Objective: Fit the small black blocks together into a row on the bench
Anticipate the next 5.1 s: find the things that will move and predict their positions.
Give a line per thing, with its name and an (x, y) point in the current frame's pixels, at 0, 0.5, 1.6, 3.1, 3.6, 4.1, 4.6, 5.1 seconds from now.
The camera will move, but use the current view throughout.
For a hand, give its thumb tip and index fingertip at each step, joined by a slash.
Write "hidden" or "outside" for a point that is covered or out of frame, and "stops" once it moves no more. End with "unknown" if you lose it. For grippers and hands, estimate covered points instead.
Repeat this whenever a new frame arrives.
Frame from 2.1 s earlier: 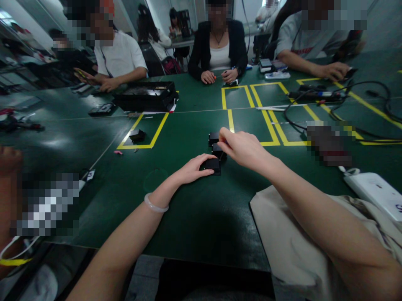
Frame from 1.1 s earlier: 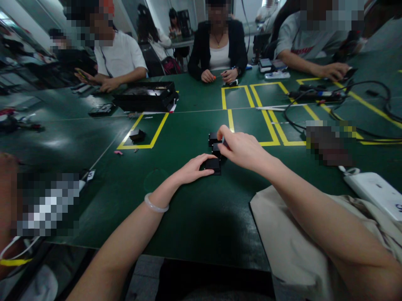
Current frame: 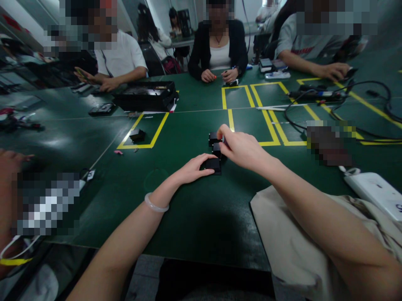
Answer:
left hand: (215, 172)/(219, 159) (215, 171)/(219, 159) (215, 171)/(218, 159) (215, 171)/(218, 159) (216, 170)/(218, 159) (217, 161)/(218, 156) (220, 159)/(217, 158) (216, 157)/(217, 157)

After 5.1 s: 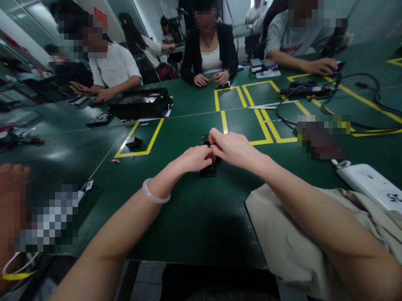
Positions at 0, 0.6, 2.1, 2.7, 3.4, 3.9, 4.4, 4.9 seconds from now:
left hand: (211, 159)/(212, 159) (215, 162)/(214, 159) (214, 160)/(211, 161) (209, 157)/(210, 155) (129, 166)/(127, 161) (128, 145)/(124, 145) (128, 164)/(126, 163) (136, 153)/(133, 152)

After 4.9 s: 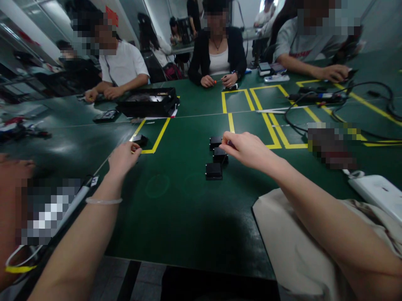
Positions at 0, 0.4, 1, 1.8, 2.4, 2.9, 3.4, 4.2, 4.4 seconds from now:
small black block: (141, 141) (143, 141) (137, 141) (105, 195) (92, 208) stops
small purple-handled screwdriver: (229, 146) (229, 145) (230, 144) (231, 144) (231, 143) (229, 145) (231, 143) (239, 137) (239, 135)
left hand: (142, 151)/(139, 149) (148, 144)/(145, 137) (138, 146)/(134, 138) (98, 199)/(110, 188) (81, 208)/(98, 201) (93, 197)/(111, 187) (205, 175)/(214, 162) (205, 165)/(225, 170) (205, 166)/(222, 170)
right hand: (222, 147)/(224, 147) (221, 146)/(224, 147) (221, 146)/(224, 147) (222, 145)/(225, 146) (222, 144)/(225, 145) (220, 145)/(224, 146) (222, 143)/(226, 144) (239, 141)/(235, 140) (236, 140)/(236, 141)

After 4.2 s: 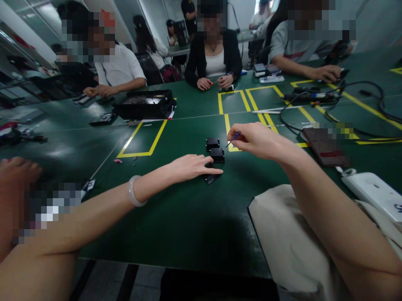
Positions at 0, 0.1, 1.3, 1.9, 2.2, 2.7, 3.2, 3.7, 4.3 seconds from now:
small purple-handled screwdriver: (234, 138) (234, 136) (218, 151) (217, 151) (217, 151) (218, 157) (220, 155) (226, 152) (222, 157)
left hand: (201, 167)/(221, 171) (202, 167)/(218, 171) (210, 176)/(209, 165) stops
right hand: (234, 142)/(230, 141) (231, 141)/(231, 142) (214, 155)/(213, 155) (212, 154)/(214, 155) (212, 154)/(215, 154) (213, 160)/(214, 159) (214, 158)/(215, 157) (219, 154)/(222, 157) (214, 158)/(219, 158)

